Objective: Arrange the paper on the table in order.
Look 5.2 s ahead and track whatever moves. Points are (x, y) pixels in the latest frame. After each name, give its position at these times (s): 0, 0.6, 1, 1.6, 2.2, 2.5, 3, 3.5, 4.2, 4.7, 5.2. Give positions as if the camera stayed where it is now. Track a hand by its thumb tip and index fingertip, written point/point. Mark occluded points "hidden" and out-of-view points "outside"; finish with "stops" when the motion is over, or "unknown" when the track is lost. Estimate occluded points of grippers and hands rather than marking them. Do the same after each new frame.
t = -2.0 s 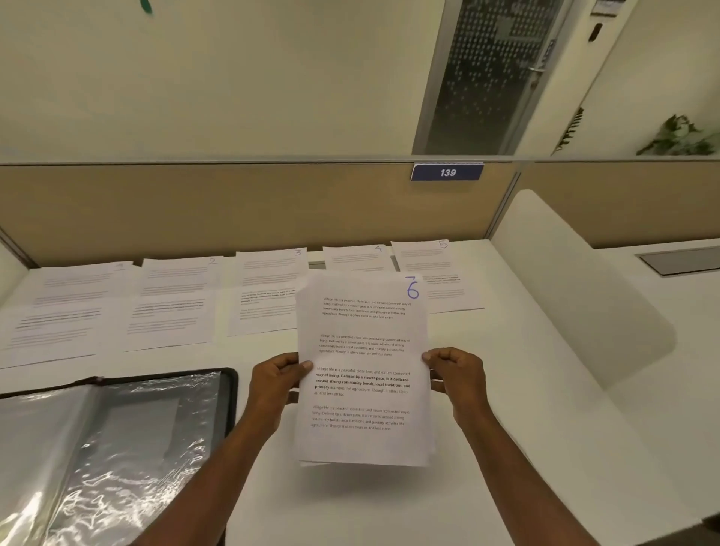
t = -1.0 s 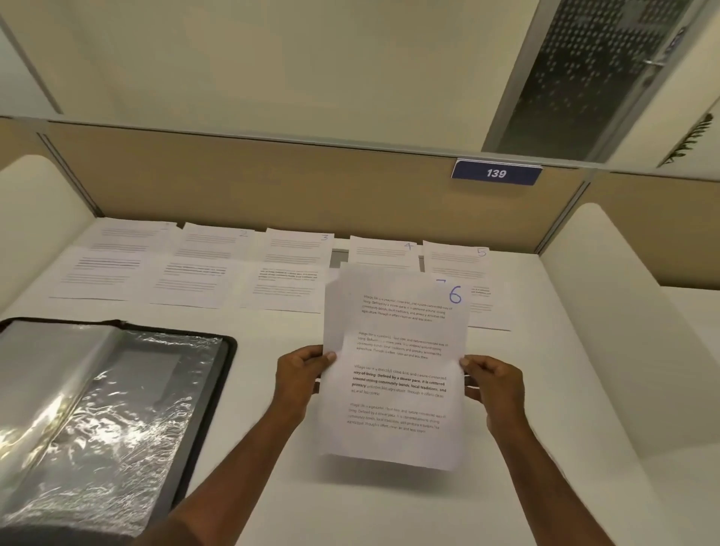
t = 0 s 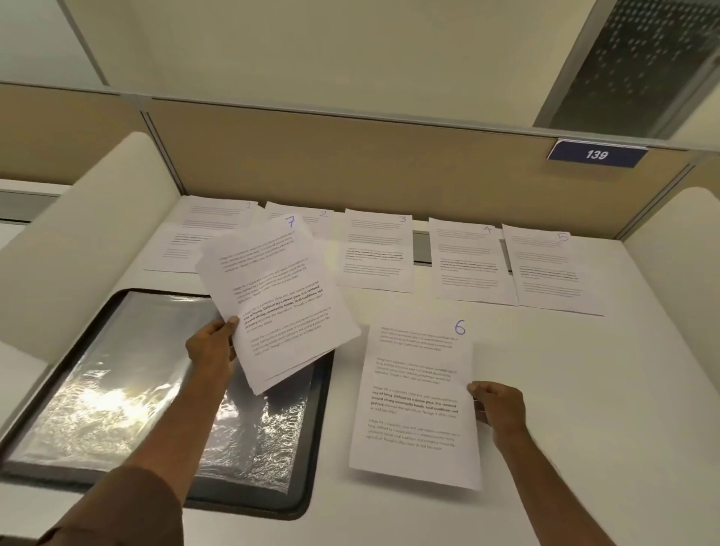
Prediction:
printed sheet numbered 6: (417, 396) (391, 415) (361, 397) stops
printed sheet numbered 7: (278, 302) (346, 320) (377, 347) (393, 358) (459, 358) (503, 374) (518, 409) (517, 421) (513, 478) stops
printed sheet numbered 9: hidden hidden hidden hidden (348, 326) (340, 311) (395, 317) (432, 343) (479, 368) (511, 367) (565, 371)
left hand: (240, 322)/(235, 316) (300, 332)/(298, 331) (326, 348)/(326, 345) (342, 356)/(343, 355) (314, 335)/(311, 335) (303, 324)/(298, 324) (354, 328)/(351, 323) (387, 341)/(387, 339) (431, 359)/(429, 358) (466, 354)/(462, 354) (490, 350)/(489, 350)
right hand: (470, 391)/(467, 390) (442, 399)/(438, 402) (457, 387)/(449, 389) (448, 354)/(449, 361) (507, 364)/(505, 369) (547, 384)/(547, 387) (558, 415)/(570, 432) (547, 415)/(553, 427) (550, 370)/(545, 381) (566, 381)/(566, 386) (616, 386)/(616, 390)

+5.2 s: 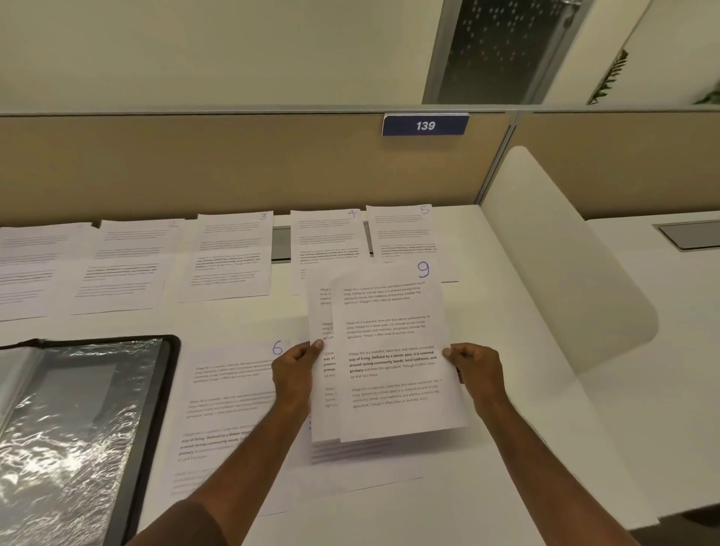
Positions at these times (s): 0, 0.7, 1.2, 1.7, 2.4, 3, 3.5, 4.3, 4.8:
printed sheet numbered 9: (396, 349) (452, 345) (473, 352) (496, 358) (504, 373) (512, 374) (511, 376) (518, 362) (518, 362)
printed sheet numbered 8: (324, 358) (352, 349) (359, 368) (409, 381) (440, 384) stops
left hand: (322, 344)/(322, 344) (319, 342)/(317, 344) (317, 358)/(316, 364) (375, 370)/(373, 376) (419, 372)/(423, 381) (411, 370)/(409, 375) (403, 367)/(394, 357) (427, 385)/(421, 360) (388, 363)/(356, 329)
right hand: (445, 352)/(443, 357) (507, 356)/(504, 357) (522, 370)/(522, 369) (557, 368)/(555, 367) (577, 377)/(575, 375) (580, 378)/(580, 382) (584, 375)/(580, 378) (500, 382)/(500, 370) (409, 351)/(414, 314)

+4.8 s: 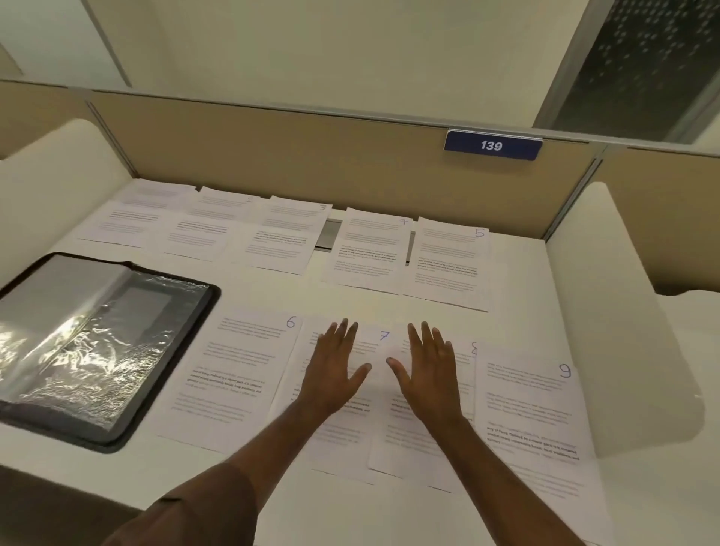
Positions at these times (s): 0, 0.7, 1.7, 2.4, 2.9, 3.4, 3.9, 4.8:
printed sheet numbered 3: (285, 234) (285, 234) (285, 234) (285, 234) (274, 232) stops
printed sheet numbered 4: (370, 250) (370, 250) (370, 250) (370, 250) (369, 249) (346, 243) (342, 242) (340, 242)
printed sheet numbered 5: (449, 262) (449, 262) (449, 262) (449, 262) (449, 262) (449, 262) (449, 262) (423, 253)
left hand: (370, 362)/(351, 322) (268, 302)/(263, 271) (249, 308)/(244, 275) (288, 255)/(284, 232) (275, 248)/(272, 235) (272, 248)/(269, 235) (287, 252)/(285, 239) (327, 270)/(326, 254)
right hand: (391, 356)/(413, 325) (274, 295)/(314, 269) (259, 293)/(291, 268) (307, 251)/(336, 243) (325, 258)/(350, 252) (299, 250)/(325, 248) (325, 251)/(350, 239) (359, 257)/(391, 256)

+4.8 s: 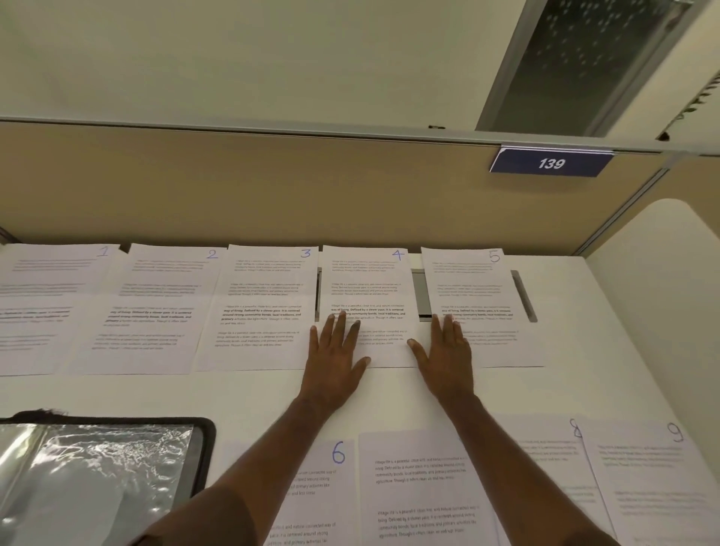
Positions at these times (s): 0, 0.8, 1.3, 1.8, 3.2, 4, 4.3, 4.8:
printed sheet numbered 6: (313, 507) (295, 527) (303, 523) (329, 477) (546, 336) (574, 316) (567, 311) (570, 310)
left hand: (365, 356)/(353, 327) (293, 455)/(283, 409) (269, 481)/(261, 425) (266, 454)/(272, 461) (525, 341)/(519, 352) (538, 306)/(528, 315) (508, 327)/(494, 301) (501, 327)/(484, 299)
right hand: (411, 334)/(439, 316) (307, 473)/(321, 420) (315, 458)/(322, 430) (356, 431)/(357, 413) (612, 355)/(613, 362) (561, 333)/(570, 315) (555, 331)/(557, 311) (548, 329)/(552, 311)

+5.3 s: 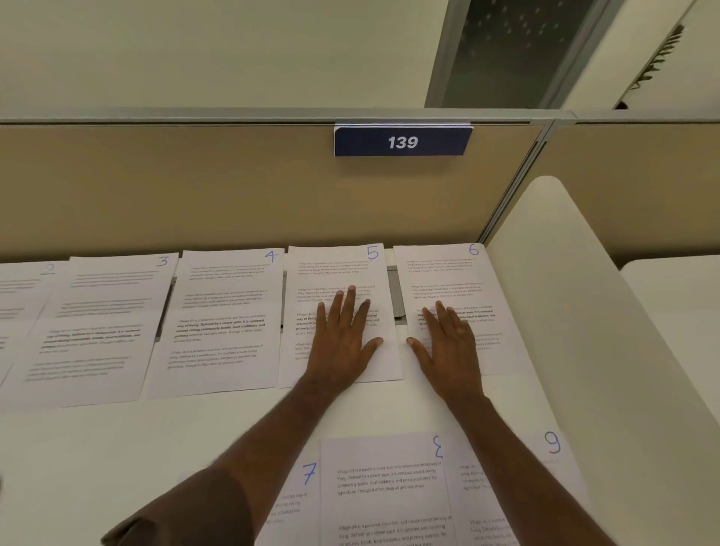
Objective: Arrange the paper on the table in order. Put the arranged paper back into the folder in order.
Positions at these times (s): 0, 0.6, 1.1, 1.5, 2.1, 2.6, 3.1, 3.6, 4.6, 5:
printed sheet numbered 6: (457, 306) (459, 284) stops
printed sheet numbered 7: (292, 507) (292, 507) outside outside outside outside outside outside stops
printed sheet numbered 9: (495, 495) (495, 495) (495, 495) (495, 495) (495, 495) (495, 495) (495, 495) outside (500, 511) (500, 511)
printed sheet numbered 8: (385, 495) (385, 495) (399, 544) outside outside outside outside stops
left hand: (377, 335)/(362, 302) (336, 476)/(325, 422) outside/(255, 542) outside outside outside outside outside/(195, 543) outside outside
right hand: (412, 334)/(429, 310) (357, 477)/(376, 424) outside outside outside outside outside/(404, 509) outside/(466, 520) outside/(182, 545) outside

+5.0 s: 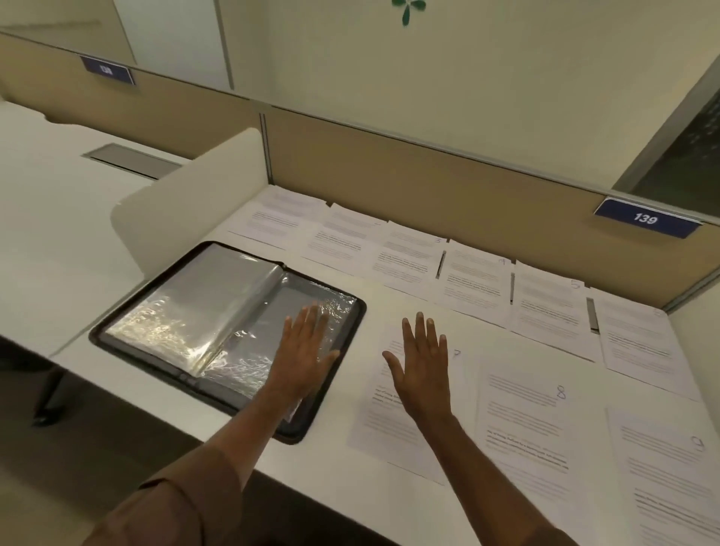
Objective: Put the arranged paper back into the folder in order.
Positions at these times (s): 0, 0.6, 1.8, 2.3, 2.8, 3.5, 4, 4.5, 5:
clear plastic folder sleeves: (193, 306) (193, 306) (217, 329) (224, 336) (235, 339) (314, 378) (319, 392) stops
left hand: (336, 348)/(324, 314) (270, 314)/(264, 285) (221, 270)/(212, 242) (219, 272)/(206, 253) (239, 254)/(245, 256) (272, 280)/(277, 277) (267, 313)/(282, 295) (266, 264)/(272, 242) (270, 224)/(269, 205)
right hand: (389, 350)/(409, 319) (308, 320)/(332, 292) (249, 291)/(277, 279) (242, 286)/(273, 279) (253, 261)/(265, 253) (315, 311)/(327, 307) (311, 317)/(325, 300) (282, 254)/(300, 241) (283, 224)/(302, 214)

